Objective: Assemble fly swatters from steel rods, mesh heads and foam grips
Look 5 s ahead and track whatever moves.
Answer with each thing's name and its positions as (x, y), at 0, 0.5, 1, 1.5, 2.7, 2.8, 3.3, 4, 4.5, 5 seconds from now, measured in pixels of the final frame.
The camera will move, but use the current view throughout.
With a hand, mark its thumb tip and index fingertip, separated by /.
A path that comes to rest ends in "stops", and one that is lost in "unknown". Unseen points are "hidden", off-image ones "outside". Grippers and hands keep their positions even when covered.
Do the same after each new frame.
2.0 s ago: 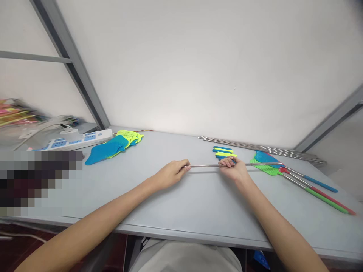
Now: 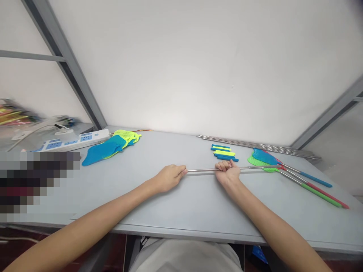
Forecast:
left hand: (187, 171)/(181, 179) (188, 172)/(182, 180) (188, 172)/(182, 181) (190, 173)/(182, 182) (192, 173)/(183, 183) (192, 173)/(184, 182) (192, 173)/(184, 183) (192, 171)/(188, 177) (189, 183)/(192, 184) (191, 189)/(189, 192)
right hand: (229, 161)/(231, 168) (229, 161)/(231, 168) (229, 161)/(231, 168) (227, 162)/(230, 169) (226, 161)/(228, 170) (225, 162)/(228, 170) (224, 162)/(227, 169) (230, 153)/(236, 158) (231, 150)/(238, 157) (228, 153)/(233, 162)

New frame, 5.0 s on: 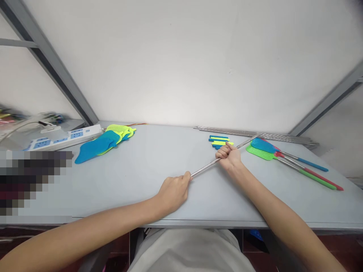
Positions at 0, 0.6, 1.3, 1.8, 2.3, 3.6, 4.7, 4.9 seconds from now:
telescopic steel rod: (216, 161) (215, 163) (212, 167) (210, 168) (214, 163) (218, 156) stops
left hand: (189, 181)/(187, 184) (187, 181)/(187, 184) (187, 182)/(187, 184) (189, 181)/(187, 184) (193, 174)/(190, 181) (190, 166)/(186, 173) (187, 168)/(184, 176) (187, 168)/(183, 176)
right hand: (226, 143)/(231, 152) (225, 144)/(228, 154) (221, 149)/(225, 159) (220, 150)/(223, 161) (222, 147)/(226, 155) (236, 141)/(241, 148) (233, 141)/(238, 149) (233, 142)/(237, 150)

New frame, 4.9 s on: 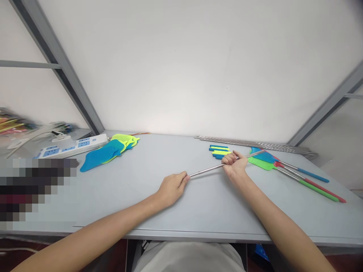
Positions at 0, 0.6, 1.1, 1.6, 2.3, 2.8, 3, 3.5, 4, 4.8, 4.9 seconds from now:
left hand: (188, 177)/(185, 185) (188, 176)/(183, 186) (188, 176)/(183, 185) (188, 176)/(183, 186) (188, 176)/(182, 186) (189, 176)/(183, 186) (189, 175)/(183, 186) (191, 175)/(185, 186) (193, 177)/(188, 185) (193, 182)/(188, 191) (192, 182)/(189, 191)

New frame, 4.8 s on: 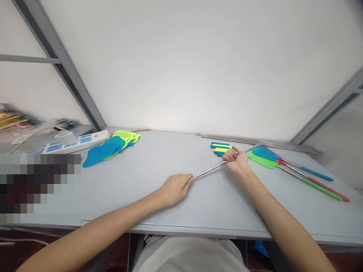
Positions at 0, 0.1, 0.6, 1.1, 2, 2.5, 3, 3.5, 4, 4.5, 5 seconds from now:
right hand: (233, 148)/(238, 155) (233, 148)/(238, 155) (232, 149)/(238, 156) (232, 149)/(238, 156) (233, 146)/(236, 156) (226, 149)/(230, 159) (228, 147)/(232, 157) (233, 144)/(238, 153) (231, 147)/(234, 157) (231, 147)/(234, 157) (231, 144)/(234, 154)

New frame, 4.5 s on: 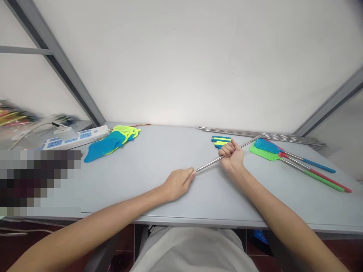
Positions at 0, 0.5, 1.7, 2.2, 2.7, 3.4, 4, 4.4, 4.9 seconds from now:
left hand: (195, 174)/(190, 182) (199, 173)/(195, 180) (191, 160)/(194, 159) (190, 159)/(189, 166) (189, 167)/(184, 174) (193, 167)/(187, 175) (193, 167)/(187, 175) (191, 167)/(186, 176) (191, 167)/(184, 176)
right hand: (232, 140)/(235, 150) (232, 137)/(235, 147) (249, 139)/(255, 143) (247, 140)/(253, 144) (246, 140)/(252, 143) (244, 139)/(249, 141) (243, 138)/(249, 142) (248, 133)/(249, 137) (244, 136)/(245, 139)

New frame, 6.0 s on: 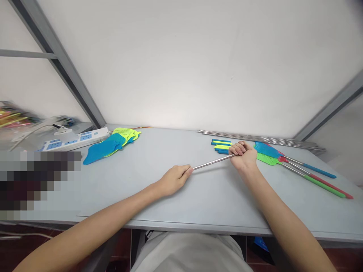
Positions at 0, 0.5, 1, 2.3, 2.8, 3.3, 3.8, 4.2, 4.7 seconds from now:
telescopic steel rod: (213, 162) (211, 162) (209, 165) (206, 167) (208, 162) (212, 165) (210, 167) (208, 168) (209, 163)
left hand: (192, 169)/(187, 179) (193, 169)/(190, 176) (193, 173)/(191, 179) (195, 172)/(190, 179) (193, 168)/(191, 173) (195, 174)/(192, 182) (196, 175)/(193, 183) (195, 176)/(192, 184) (195, 172)/(193, 179)
right hand: (242, 142)/(244, 146) (234, 148)/(239, 151) (232, 148)/(238, 151) (222, 155)/(226, 157) (227, 150)/(233, 152) (232, 145)/(237, 147) (230, 148)/(237, 152) (226, 149)/(231, 154) (229, 141)/(231, 145)

